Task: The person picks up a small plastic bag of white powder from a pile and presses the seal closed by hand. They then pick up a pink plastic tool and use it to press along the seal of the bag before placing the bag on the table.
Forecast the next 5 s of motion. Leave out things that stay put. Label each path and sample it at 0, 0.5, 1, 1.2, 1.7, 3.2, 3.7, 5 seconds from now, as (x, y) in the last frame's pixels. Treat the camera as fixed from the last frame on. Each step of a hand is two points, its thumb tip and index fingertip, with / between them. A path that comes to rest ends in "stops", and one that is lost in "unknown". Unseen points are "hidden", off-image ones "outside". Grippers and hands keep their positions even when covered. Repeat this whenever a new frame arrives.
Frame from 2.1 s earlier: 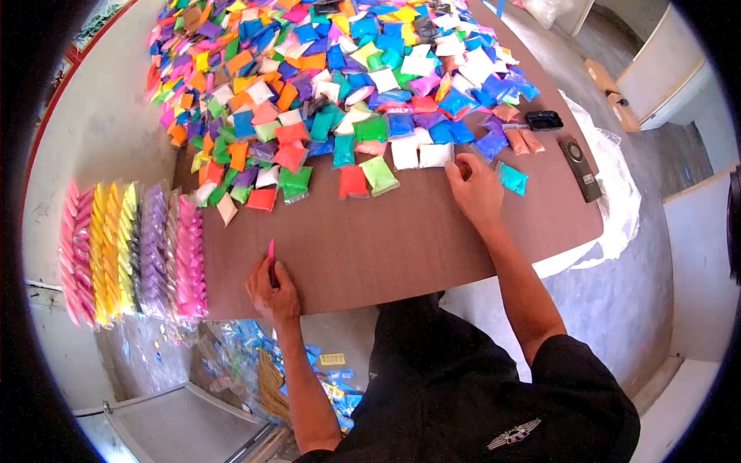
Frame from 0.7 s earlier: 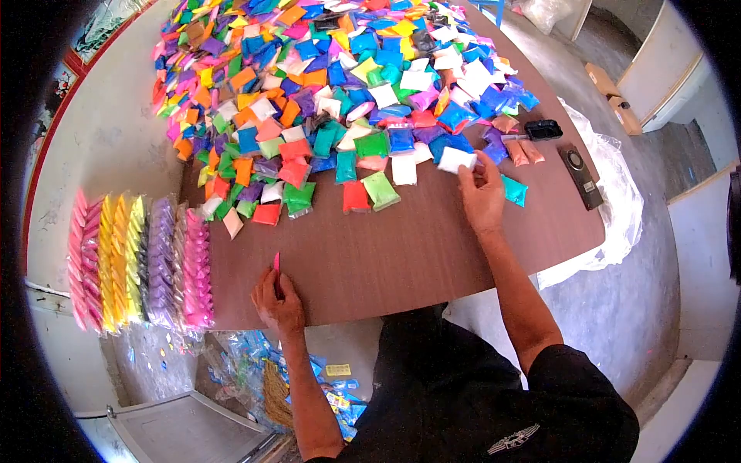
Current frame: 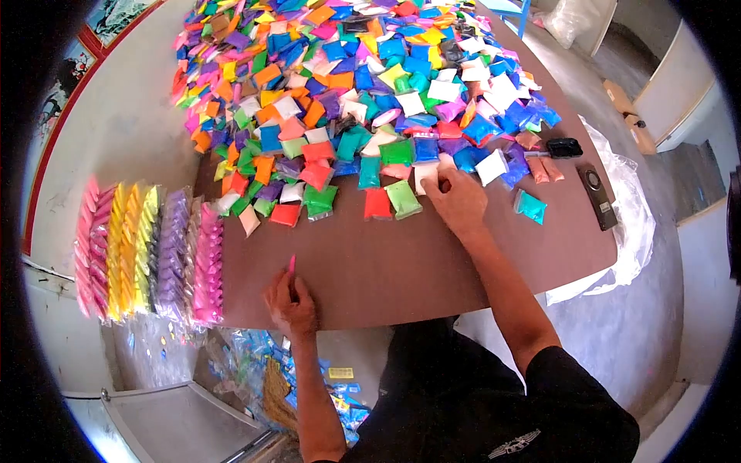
small bag of white powder: (425, 177) (449, 212) (460, 269) (455, 277) (445, 275) (443, 278) (447, 281) (449, 275)
left hand: (296, 281)/(289, 272) (298, 281)/(291, 273) (315, 280)/(301, 268) (430, 280)/(420, 264) (436, 281)/(435, 275) (438, 277)/(436, 271) (438, 280)/(438, 273) (445, 282)/(436, 281)
right hand: (426, 180)/(442, 180) (449, 219)/(452, 215) (463, 272)/(464, 259) (458, 279)/(460, 271) (452, 282)/(452, 268) (454, 284)/(455, 271) (455, 283)/(454, 273) (457, 276)/(454, 266)

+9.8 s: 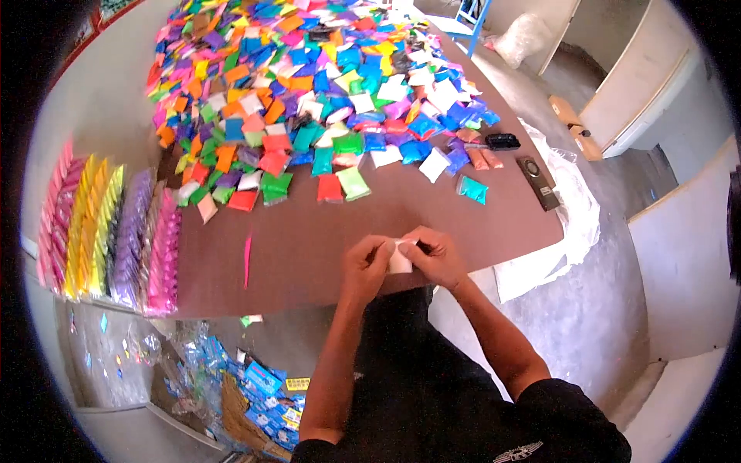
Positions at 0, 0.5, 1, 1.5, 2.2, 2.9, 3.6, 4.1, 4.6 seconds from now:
small bag of white powder: (401, 255) (398, 251) (396, 236) (413, 227) (404, 240) (398, 253) (399, 240) (398, 243) (398, 246)
left hand: (390, 245)/(391, 245) (398, 250)/(389, 255) (399, 249)/(393, 249) (407, 259)/(395, 234) (399, 250)/(397, 241) (392, 247)/(391, 244) stops
right hand: (403, 245)/(401, 247) (409, 241)/(405, 240) (412, 234)/(413, 229) (413, 237)/(413, 229) (411, 240)/(406, 234) (404, 247)/(403, 241) (406, 240)/(405, 232) (405, 246)/(403, 234) (406, 247)/(403, 238)

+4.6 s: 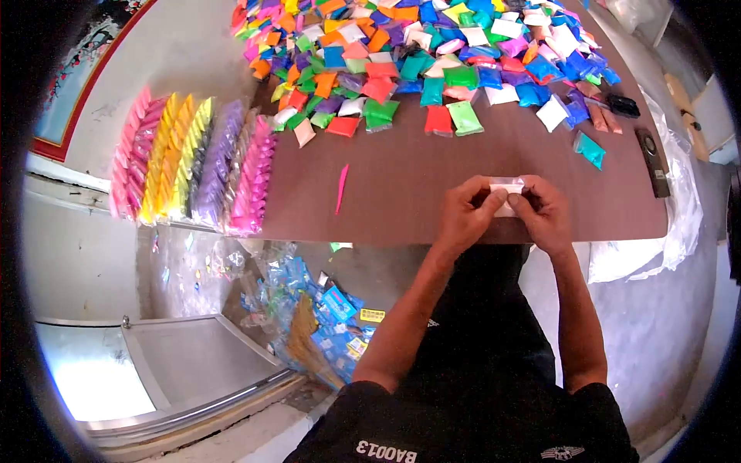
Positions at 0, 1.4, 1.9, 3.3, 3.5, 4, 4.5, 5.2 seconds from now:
small bag of white powder: (505, 194) (510, 180) (507, 176) (505, 190) (506, 190) (505, 194) (505, 189) (504, 181)
right hand: (514, 197)/(512, 187) (518, 190)/(518, 172) (513, 193)/(516, 167) (513, 192)/(510, 184) (513, 190)/(511, 181) (514, 189)/(509, 186) (515, 187)/(512, 179) (513, 189)/(511, 173)

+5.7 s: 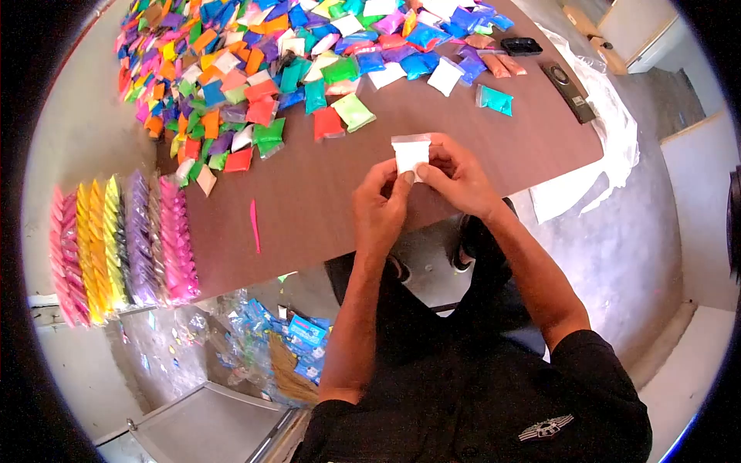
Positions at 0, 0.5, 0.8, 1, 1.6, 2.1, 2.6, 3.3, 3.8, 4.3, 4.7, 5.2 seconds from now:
small bag of white powder: (411, 155) (413, 156) (410, 163) (412, 167) (414, 175) (421, 183) (412, 169) (416, 165) (412, 160) (415, 163) (413, 174) (416, 183)
left hand: (409, 174)/(404, 160) (404, 179)/(404, 164) (406, 174)/(403, 164) (407, 177)/(404, 172) (410, 174)/(408, 173) (406, 173)/(406, 174) (411, 173)/(406, 179) (419, 178)/(411, 168) (412, 176)/(408, 166) (408, 174)/(405, 169) stops
right hand: (420, 168)/(414, 144) (422, 170)/(417, 144) (421, 175)/(413, 151) (422, 175)/(414, 159) (423, 172)/(416, 167) (425, 167)/(420, 166) (423, 167)/(419, 157) (423, 168)/(421, 150) (422, 167)/(417, 156) (423, 167)/(419, 160) (422, 169)/(418, 166) (422, 171)/(418, 168)

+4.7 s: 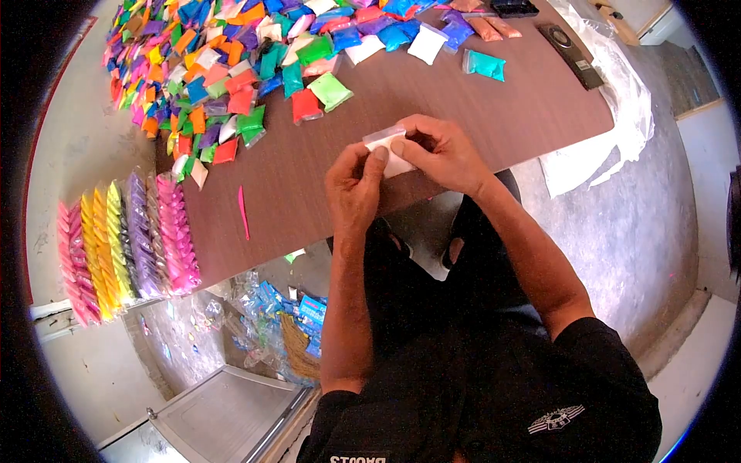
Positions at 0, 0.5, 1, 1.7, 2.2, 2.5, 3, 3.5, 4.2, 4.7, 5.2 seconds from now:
small bag of white powder: (389, 150) (392, 160) (390, 157) (389, 145) (388, 142) (387, 132) (386, 136) (389, 141) (383, 149) (392, 154) (391, 152)
right hand: (397, 145)/(394, 142) (397, 147)/(394, 145) (398, 148)/(391, 144) (397, 147)/(394, 131) (397, 150)/(392, 128) (398, 143)/(395, 116) (398, 149)/(394, 119) (396, 147)/(390, 131) (394, 149)/(386, 138) (397, 147)/(392, 142) (401, 143)/(395, 138)

